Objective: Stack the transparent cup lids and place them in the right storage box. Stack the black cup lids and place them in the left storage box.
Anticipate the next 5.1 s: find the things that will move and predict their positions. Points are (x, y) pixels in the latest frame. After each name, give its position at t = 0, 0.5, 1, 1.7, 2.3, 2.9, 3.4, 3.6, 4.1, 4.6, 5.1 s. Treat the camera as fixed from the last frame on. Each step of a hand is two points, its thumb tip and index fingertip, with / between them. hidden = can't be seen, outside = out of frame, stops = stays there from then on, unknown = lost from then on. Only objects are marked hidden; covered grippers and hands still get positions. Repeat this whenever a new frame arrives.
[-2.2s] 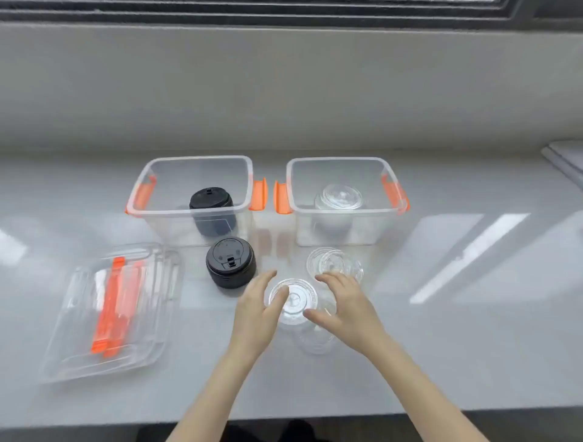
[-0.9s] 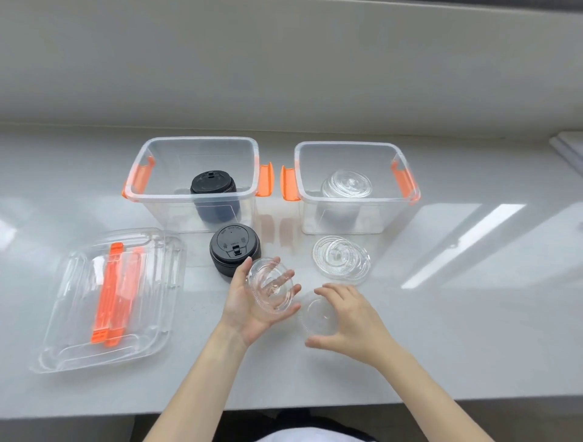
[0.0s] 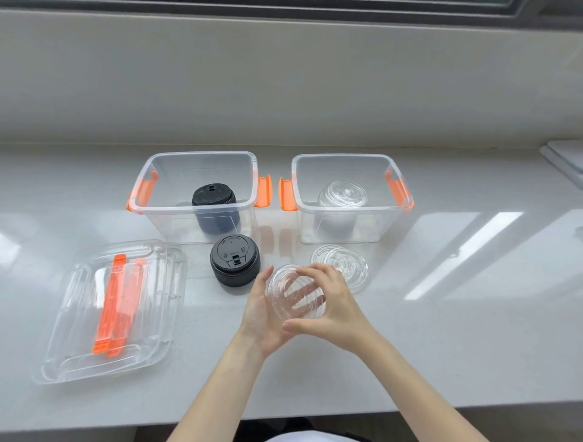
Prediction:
transparent cup lid stack: (290, 293) (288, 289) (290, 284) (280, 277) (288, 274) (329, 181) (351, 177) (347, 184) (345, 191) stops
transparent cup lid: (347, 270) (347, 270) (306, 269) hidden hidden hidden hidden hidden hidden hidden hidden
transparent cup lid: (331, 261) (331, 261) (331, 261) (331, 261) (306, 256) hidden hidden hidden hidden hidden hidden
left hand: (279, 264)/(313, 274) (274, 261)/(297, 265) (277, 256)/(306, 258) (264, 250)/(292, 257) (273, 247)/(302, 249) (313, 171)/(342, 167) (336, 168)/(343, 169) (334, 171)/(331, 171) (336, 175)/(326, 181) (265, 169)/(279, 166) (217, 250)/(211, 247)
right hand: (284, 327)/(292, 269) (331, 282)/(352, 241) (298, 302)/(299, 248) (324, 282)/(328, 241) (297, 283)/(300, 235) (354, 168)/(354, 155) (370, 168)/(368, 170) (367, 174)/(363, 181) (365, 179)/(365, 182) (306, 157)/(296, 154) (252, 246)/(256, 241)

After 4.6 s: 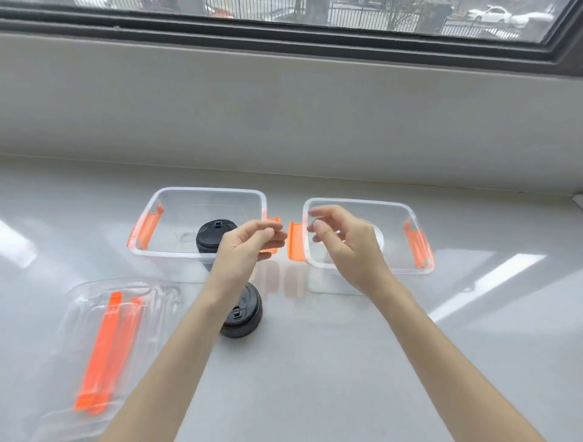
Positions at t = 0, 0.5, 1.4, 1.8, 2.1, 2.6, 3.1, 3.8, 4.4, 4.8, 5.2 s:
transparent cup lid stack: (372, 239) (372, 239) (372, 239) (372, 239) (372, 239) (372, 239) (372, 239) (372, 239) (372, 239) (372, 239) (356, 243)
black cup lid stack: (241, 310) (233, 308) (199, 255) (198, 197) (209, 214) (211, 222) (213, 225) stops
left hand: (270, 230)/(286, 228) (214, 302)/(208, 293) (176, 248)/(174, 241) (178, 186)/(185, 188) (193, 204)/(199, 217) (195, 209)/(202, 224) (203, 217)/(209, 221) (202, 214)/(198, 214) (282, 210)/(291, 213) (355, 221)/(356, 230) (352, 222)/(342, 227)
right hand: (317, 221)/(306, 214) (251, 298)/(257, 289) (229, 246)/(231, 246) (212, 183)/(217, 190) (221, 199)/(227, 219) (221, 204)/(229, 224) (223, 222)/(223, 230) (221, 208)/(231, 216) (308, 195)/(296, 194) (394, 220)/(385, 219) (368, 236)/(365, 245)

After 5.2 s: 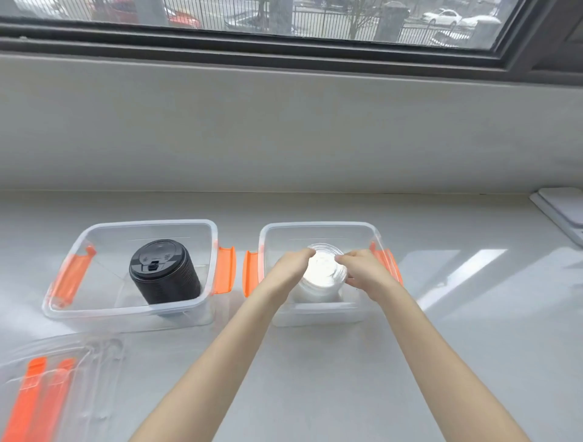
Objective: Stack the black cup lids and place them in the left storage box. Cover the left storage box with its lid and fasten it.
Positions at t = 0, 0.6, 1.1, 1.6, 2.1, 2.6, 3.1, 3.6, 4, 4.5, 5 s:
clear box lid with orange handle: (29, 397) (29, 397) (29, 397) (29, 397) (29, 397) (29, 397) (6, 440) outside (98, 236) (126, 254) (134, 262)
left hand: (314, 250)/(305, 254) (308, 249)/(300, 255) (314, 248)/(307, 256) (308, 236)/(301, 239) (146, 313)/(153, 305) outside outside outside (51, 252)/(64, 238) (58, 248)/(68, 237) (72, 268)/(72, 244)
right hand: (335, 261)/(332, 270) (333, 260)/(336, 266) (331, 258)/(330, 264) (332, 238)/(341, 237) (176, 285)/(163, 286) (74, 399)/(90, 379) (92, 396)/(95, 375) (12, 300)/(3, 273) (63, 163)/(78, 156) (106, 300)/(86, 286) (112, 318)/(98, 306)

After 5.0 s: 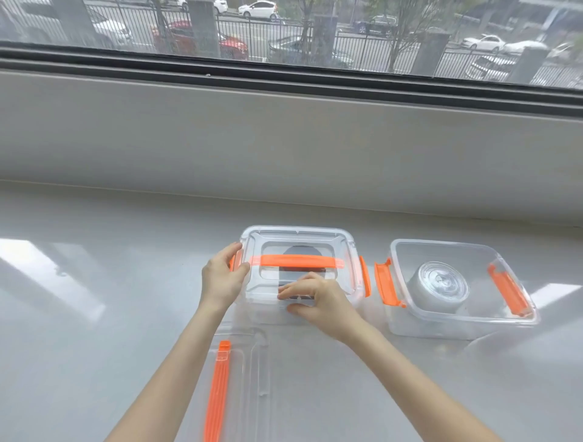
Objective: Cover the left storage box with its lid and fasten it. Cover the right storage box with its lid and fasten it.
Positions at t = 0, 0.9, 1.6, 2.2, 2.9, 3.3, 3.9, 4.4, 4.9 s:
clear box lid with orange handle: (219, 390) (219, 390) (219, 390) (219, 390) (216, 407) (231, 402) (445, 303) (486, 274) (464, 276)
left hand: (245, 263)/(239, 242) (236, 258)/(236, 274) (235, 255)/(236, 263) (205, 281)/(209, 271) (164, 391)/(162, 404) (164, 378)/(180, 382) (372, 252)/(374, 265) (441, 268)/(438, 269) (412, 272)/(413, 278)
right hand: (289, 307)/(277, 296) (340, 262)/(364, 264) (351, 266)/(352, 241) (330, 279)/(322, 270) (269, 390)/(267, 371) (277, 384)/(280, 368) (540, 300)/(508, 283) (505, 320)/(499, 302) (480, 323)/(472, 309)

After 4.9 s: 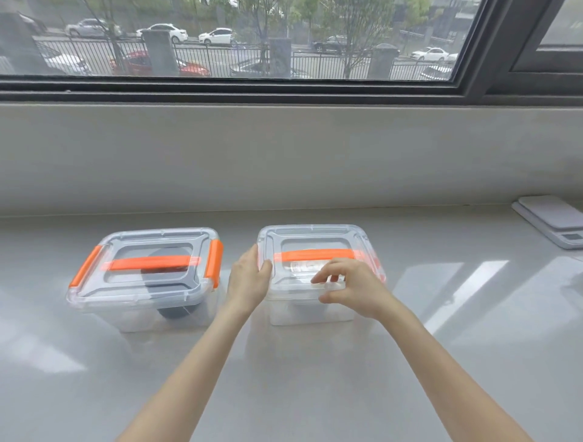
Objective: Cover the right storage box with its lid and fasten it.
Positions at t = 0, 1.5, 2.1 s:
left hand: (263, 259)/(265, 264) (259, 260)/(258, 271) (258, 260)/(251, 261)
right hand: (320, 299)/(312, 286) (363, 263)/(370, 258) (371, 259)/(369, 243)

